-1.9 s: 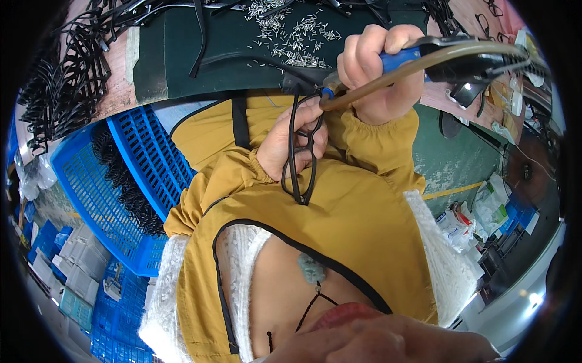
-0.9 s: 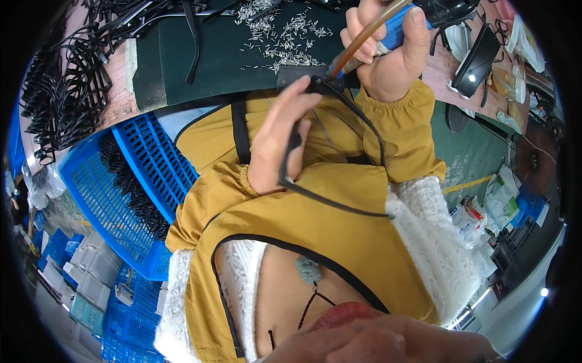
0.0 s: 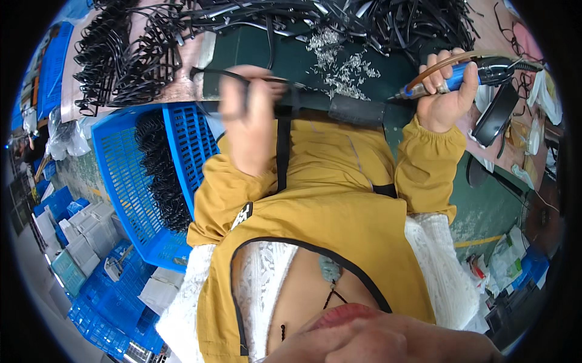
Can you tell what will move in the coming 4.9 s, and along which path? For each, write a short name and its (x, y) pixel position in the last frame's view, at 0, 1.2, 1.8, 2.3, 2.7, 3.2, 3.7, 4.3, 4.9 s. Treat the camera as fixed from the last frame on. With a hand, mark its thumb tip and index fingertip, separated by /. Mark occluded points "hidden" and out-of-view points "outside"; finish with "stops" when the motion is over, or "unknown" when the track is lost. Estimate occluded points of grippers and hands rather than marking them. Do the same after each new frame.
black eyeglasses: (247, 89) hidden (210, 51) stops
black eyeglass front frame: hidden hidden (297, 78) (307, 114) (323, 140) (256, 122) (310, 126) (335, 151) (339, 153)
black eyeglass temple arm: hidden hidden (413, 126) (415, 95) (400, 97) (283, 166) (341, 186) (320, 211) (323, 199)
black eyeglass temple arm: hidden hidden hidden hidden hidden hidden (417, 103) (401, 91) (363, 95)
left hand: (264, 80)/(266, 74) outside (291, 56)/(294, 39) (325, 108)/(312, 92) (344, 145)/(326, 123) (232, 113)/(239, 93) (292, 86)/(317, 108) (344, 132)/(362, 134) (349, 133)/(365, 136)
right hand: (471, 62)/(451, 51) (482, 38)/(472, 29) (377, 123)/(375, 119) (363, 100)/(367, 93) (354, 99)/(358, 92) (272, 65)/(261, 56) (389, 96)/(397, 87) (365, 100)/(366, 93) (358, 101)/(360, 96)

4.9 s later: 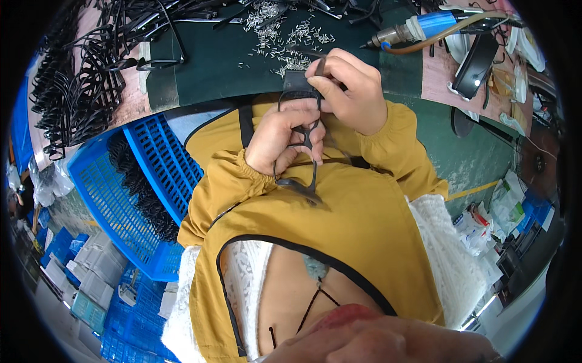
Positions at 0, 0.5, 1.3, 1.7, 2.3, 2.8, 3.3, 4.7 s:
blue and black electric screwdriver: (436, 25) (435, 22) (414, 46) (403, 52) (426, 23) (396, 24) (414, 34) (419, 14)
black eyeglass front frame: (306, 134) (312, 108) (314, 136) (309, 137) (277, 78) (298, 135) (291, 132) hidden
black eyeglass temple arm: (298, 188) (319, 215) (231, 163) (231, 165) (234, 43) (362, 122) (367, 121) hidden
black eyeglass temple arm: (320, 65) (300, 44) (276, 56) (276, 58) (384, 123) (337, 206) (337, 194) hidden
left hand: (312, 110)/(332, 109) (309, 73)/(312, 56) (320, 101)/(332, 103) (318, 101)/(335, 103) (290, 78)/(283, 49) (303, 123)/(316, 111) (301, 115)/(311, 109) outside
right hand: (315, 72)/(317, 67) (451, 18)/(443, 4) (412, 37)/(395, 10) (373, 42)/(381, 45) outside outside/(375, 1) (402, 18)/(394, 29) (438, 11)/outside

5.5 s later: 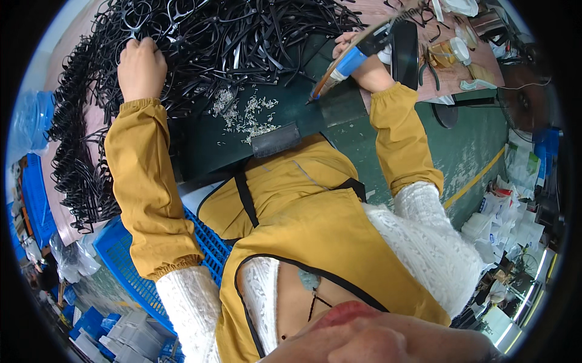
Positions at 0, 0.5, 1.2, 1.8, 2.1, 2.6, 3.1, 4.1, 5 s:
blue and black electric screwdriver: (351, 61) (351, 61) (351, 61) (351, 61) (351, 61) (351, 61) (351, 61) (348, 56) (315, 103)
black eyeglass front frame: (136, 32) (210, 132) (260, 181) (213, 176) (214, 171) (267, 178) (278, 181) (255, 158) (290, 185)
black eyeglass temple arm: hidden (304, 119) (302, 102) (269, 181) (272, 182) (271, 201) (282, 172) (270, 177) (280, 191)
black eyeglass temple arm: hidden hidden hidden hidden hidden (296, 99) (305, 108) (234, 117) (238, 137)
left hand: (155, 51)/(151, 48) (196, 122)/(186, 102) (286, 182)/(248, 159) (208, 157)/(210, 140) (201, 154)/(216, 143) (254, 149)/(284, 164) (278, 162)/(296, 154) (244, 133)/(261, 123) (284, 158)/(295, 154)
right hand: (342, 53)/(339, 48) (296, 117)/(296, 115) (275, 129)/(275, 124) (195, 88)/(190, 79) (189, 77)/(194, 71) (282, 110)/(276, 117) (283, 124)/(281, 122) (362, 24)/(346, 14) (314, 104)/(298, 87)

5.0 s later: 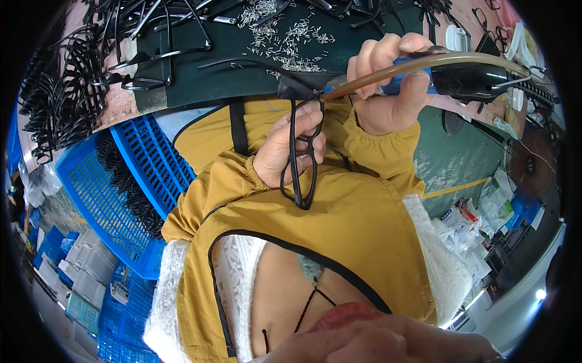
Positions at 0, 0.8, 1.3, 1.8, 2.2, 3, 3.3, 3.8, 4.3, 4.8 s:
blue and black electric screwdriver: (414, 76) (425, 34) (408, 44) (390, 38) (398, 45) (408, 52) (408, 52) (412, 51) (398, 27) (430, 48)
black eyeglass front frame: (308, 147) (271, 100) (296, 131) (294, 148) (300, 145) (289, 146) (292, 143) (303, 147) (294, 145) (294, 143)
black eyeglass temple arm: (293, 150) (252, 71) (367, 132) (361, 127) (358, 127) (342, 104) (349, 101) (366, 114) (365, 126) (368, 126)
black eyeglass temple arm: (259, 64) (322, 131) (341, 190) (335, 217) (342, 214) (331, 218) (333, 213) (345, 211) (336, 211) (335, 205)
left hand: (314, 112)/(324, 109) (280, 103)/(277, 48) (302, 113)/(311, 102) (300, 137)/(318, 112) (301, 135)/(321, 112) (297, 134)/(313, 115) (306, 129)/(321, 107) (295, 128)/(321, 111) (295, 132)/(317, 109) (297, 129)/(313, 113)
right hand: (427, 83)/(405, 44) (451, 9)/outside (438, 21)/outside (407, 12)/outside (426, 28)/(395, 7) (345, 115)/(338, 116) (348, 107)/(342, 107) (465, 50)/(429, 12) (400, 22)/(378, 4) (445, 65)/(414, 35)

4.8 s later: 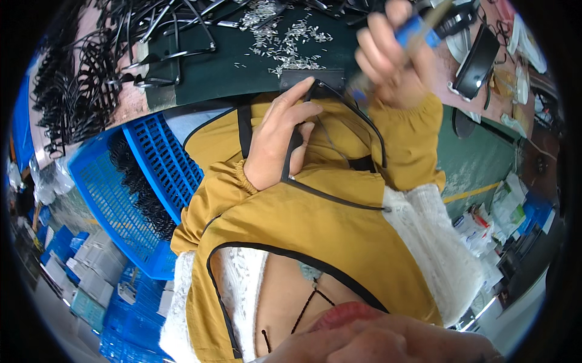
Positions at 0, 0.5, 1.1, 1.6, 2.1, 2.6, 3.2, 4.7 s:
blue and black electric screwdriver: (415, 34) (441, 20) (434, 10) (421, 0) (451, 35) stops
black eyeglass front frame: (296, 138) (123, 199) (157, 70) hidden hidden hidden hidden hidden
black eyeglass temple arm: (367, 120) (149, 149) hidden hidden hidden hidden hidden hidden
black eyeglass temple arm: (336, 200) (90, 129) hidden hidden hidden hidden hidden hidden
black eyeglass front frame: hidden hidden hidden hidden hidden (244, 75) (276, 121) (295, 133)
black eyeglass temple arm: hidden hidden hidden hidden (421, 21) (413, 88) (353, 49) (295, 168)
left hand: (299, 125)/(312, 108) (120, 178)/(106, 178) (171, 36)/(171, 42) outside unknown
right hand: (431, 49)/(398, 24) (438, 8)/outside (423, 4)/outside (420, 2)/outside (412, 11)/(418, 17) (373, 82)/(374, 77) (312, 63)/(314, 56) (329, 67)/(331, 61)

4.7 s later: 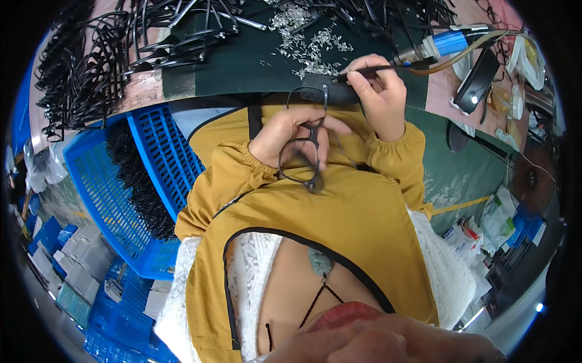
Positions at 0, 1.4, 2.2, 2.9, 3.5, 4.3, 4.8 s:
blue and black electric screwdriver: (450, 43) (450, 43) (445, 49) (424, 76) (415, 71) (414, 55) (401, 49)
black eyeglass front frame: (312, 134) (313, 131) (302, 103) (322, 140) (321, 143) (311, 114) (311, 144)
black eyeglass temple arm: (309, 168) (317, 127) (259, 126) (297, 138) (294, 141) (387, 126) (372, 129)
black eyeglass temple arm: (387, 67) (327, 61) (296, 33) (288, 62) (286, 61) (361, 163) (347, 209)
left hand: (320, 107)/(344, 133) (318, 104)/(341, 108) (311, 66)/(322, 59) (331, 104)/(341, 108) (329, 105)/(341, 110) (323, 103)/(329, 93) (311, 130)/(329, 113)
right hand: (349, 74)/(351, 68) (326, 69)/(326, 62) (481, 37)/(453, 10) (451, 73)/(418, 60) (431, 56)/(406, 57) (436, 25)/(414, 29) (410, 19)/(395, 14)

